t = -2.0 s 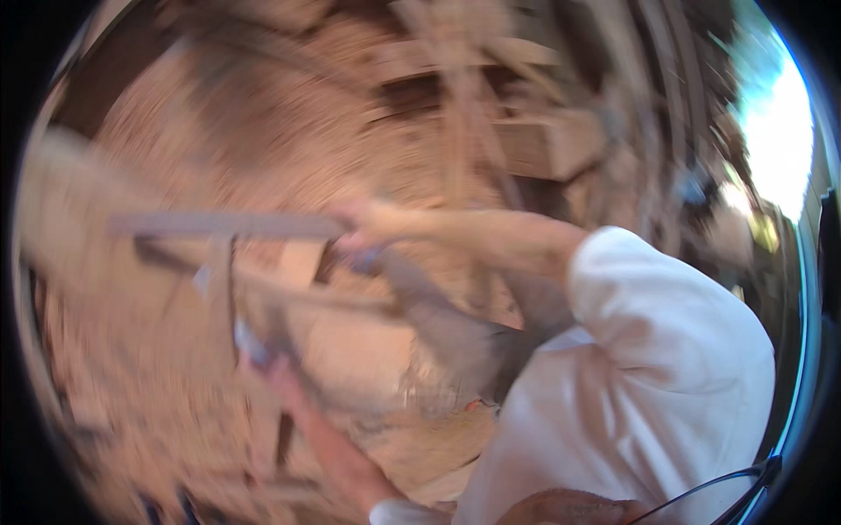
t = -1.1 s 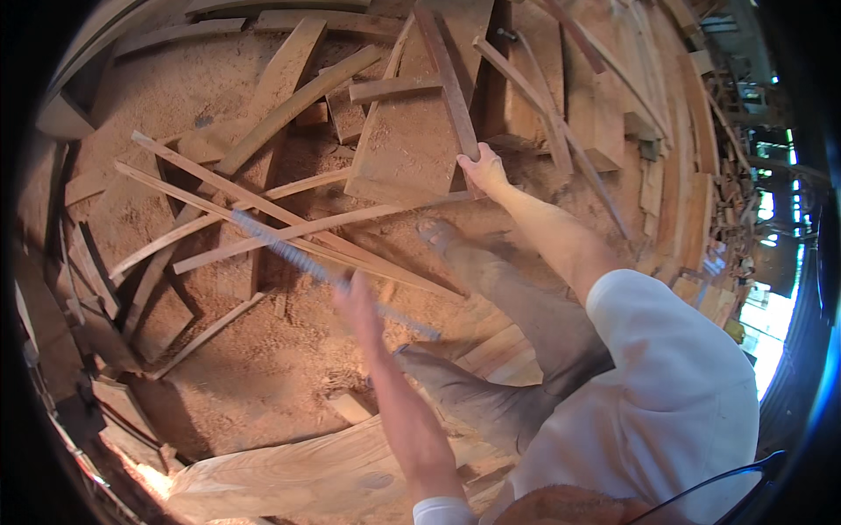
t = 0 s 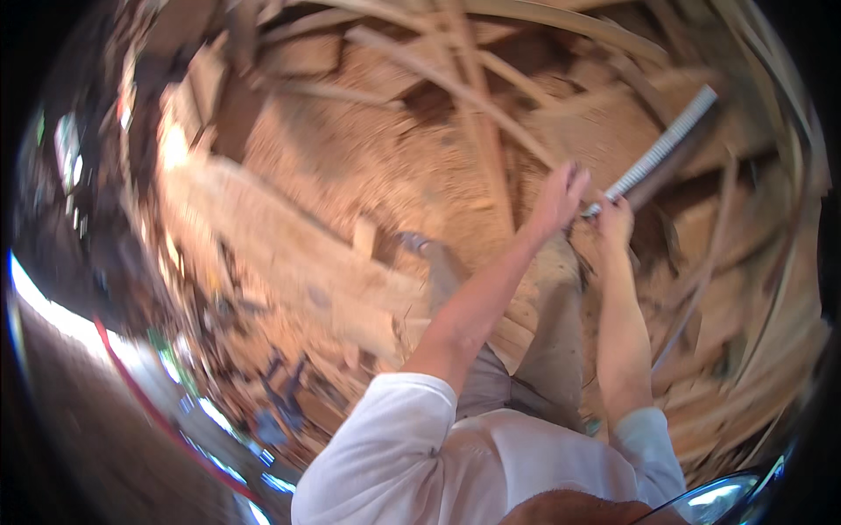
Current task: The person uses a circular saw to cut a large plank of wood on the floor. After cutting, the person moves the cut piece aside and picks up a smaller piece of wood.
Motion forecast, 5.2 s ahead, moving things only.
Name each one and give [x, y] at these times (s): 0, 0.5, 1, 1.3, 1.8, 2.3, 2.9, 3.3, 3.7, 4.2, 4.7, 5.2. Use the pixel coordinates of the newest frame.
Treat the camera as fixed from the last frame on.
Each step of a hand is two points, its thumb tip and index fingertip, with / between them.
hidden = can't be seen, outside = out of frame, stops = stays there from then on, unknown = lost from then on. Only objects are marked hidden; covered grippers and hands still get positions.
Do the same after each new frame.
long wooden lever with bolted cross arm: hidden hidden hidden hidden [698, 297] [698, 297] [698, 297] [690, 274] [697, 306] [739, 419] hidden outside
left hand: [585, 176]/[578, 167] [404, 358]/[407, 356] [401, 363]/[411, 361] [405, 360]/[412, 357] [322, 272]/[328, 266] [394, 269]/[392, 264] [420, 356]/[410, 354] [429, 339]/[417, 337] [462, 341]/[451, 341] [669, 354]/[655, 353] [702, 463]/[706, 433] [685, 489]/[696, 428]
right hand: [599, 196]/[601, 197] [588, 295]/[600, 283] [482, 308]/[490, 296] [556, 305]/[566, 296] [516, 346]/[519, 344] [593, 346]/[594, 339] [654, 325]/[667, 328] [650, 314]/[665, 309] [629, 352]/[642, 344] [642, 435]/[655, 418] [655, 522]/[653, 496] [651, 515]/[661, 469]

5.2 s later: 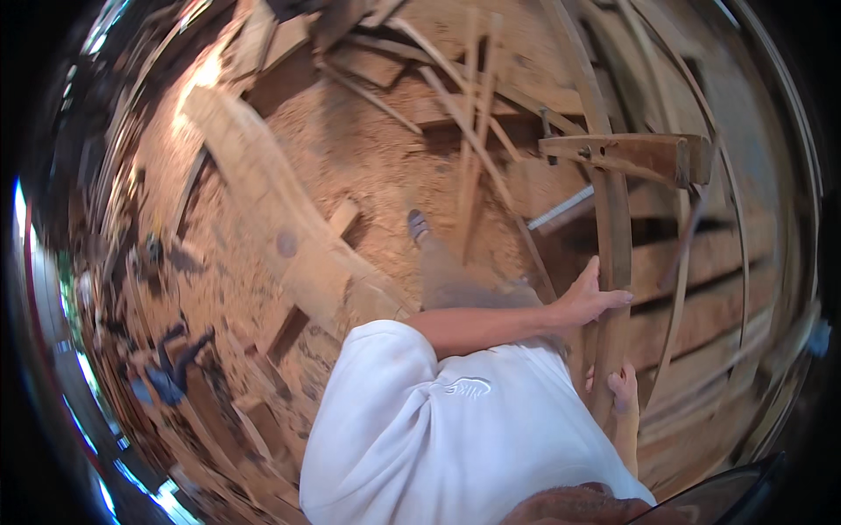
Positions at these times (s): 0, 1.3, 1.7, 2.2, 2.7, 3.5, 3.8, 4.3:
long wooden lever with bolted cross arm: [612, 236] [312, 90] [319, 92] [281, 86] [299, 91] [279, 106] [271, 117] [327, 138]
left hand: [627, 295]/[615, 264] [292, 106]/[307, 110] [261, 148]/[275, 147] [248, 143]/[255, 154] [264, 140]/[267, 152] [245, 166]/[250, 172] [236, 164]/[243, 170] [310, 109]/[332, 118]
right hand: [610, 377]/[601, 357] [397, 43]/[396, 29] [351, 22]/[347, 17] [382, 26]/[378, 24] [412, 53]/[408, 49] [395, 80]/[392, 76] [385, 71]/[383, 66] [387, 67]/[384, 63]

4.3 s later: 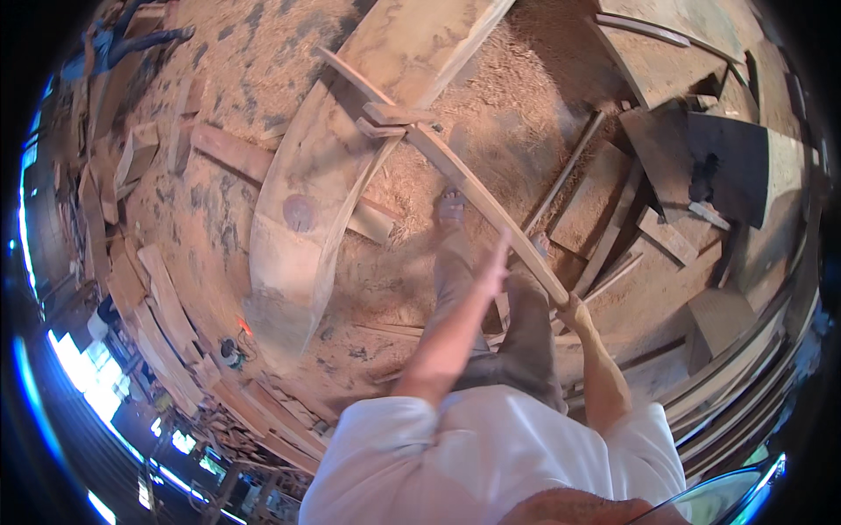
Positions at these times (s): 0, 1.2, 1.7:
long wooden lever with bolted cross arm: [473, 190] [480, 210] [483, 209]
large curved wooden plank: [339, 142] [365, 106] [373, 99]
left hand: [503, 230]/[492, 241] [567, 329]/[567, 322] [564, 327]/[570, 318]
right hand: [556, 312]/[566, 299] [577, 342]/[584, 346] [617, 361]/[612, 363]

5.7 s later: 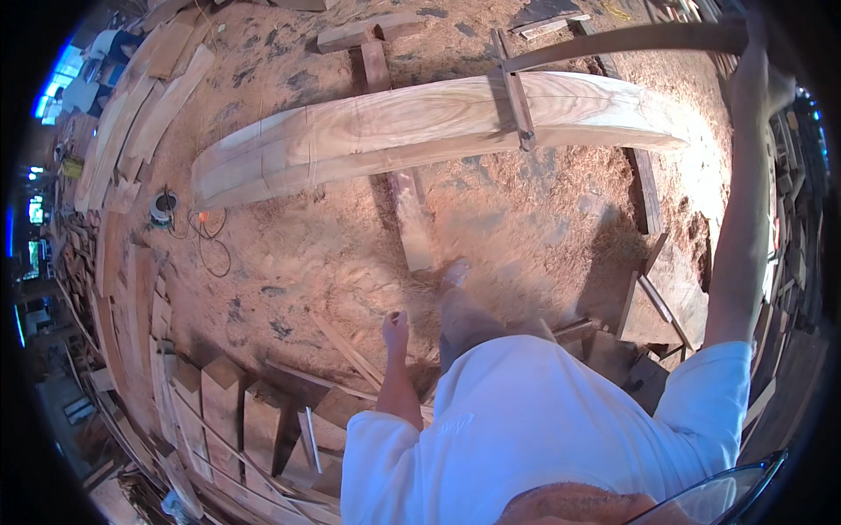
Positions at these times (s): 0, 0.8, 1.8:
long wooden lever with bolted cross arm: hidden [627, 286] [579, 308]
left hand: [403, 313]/[399, 316] [559, 150]/[564, 171] [598, 260]/[589, 271]

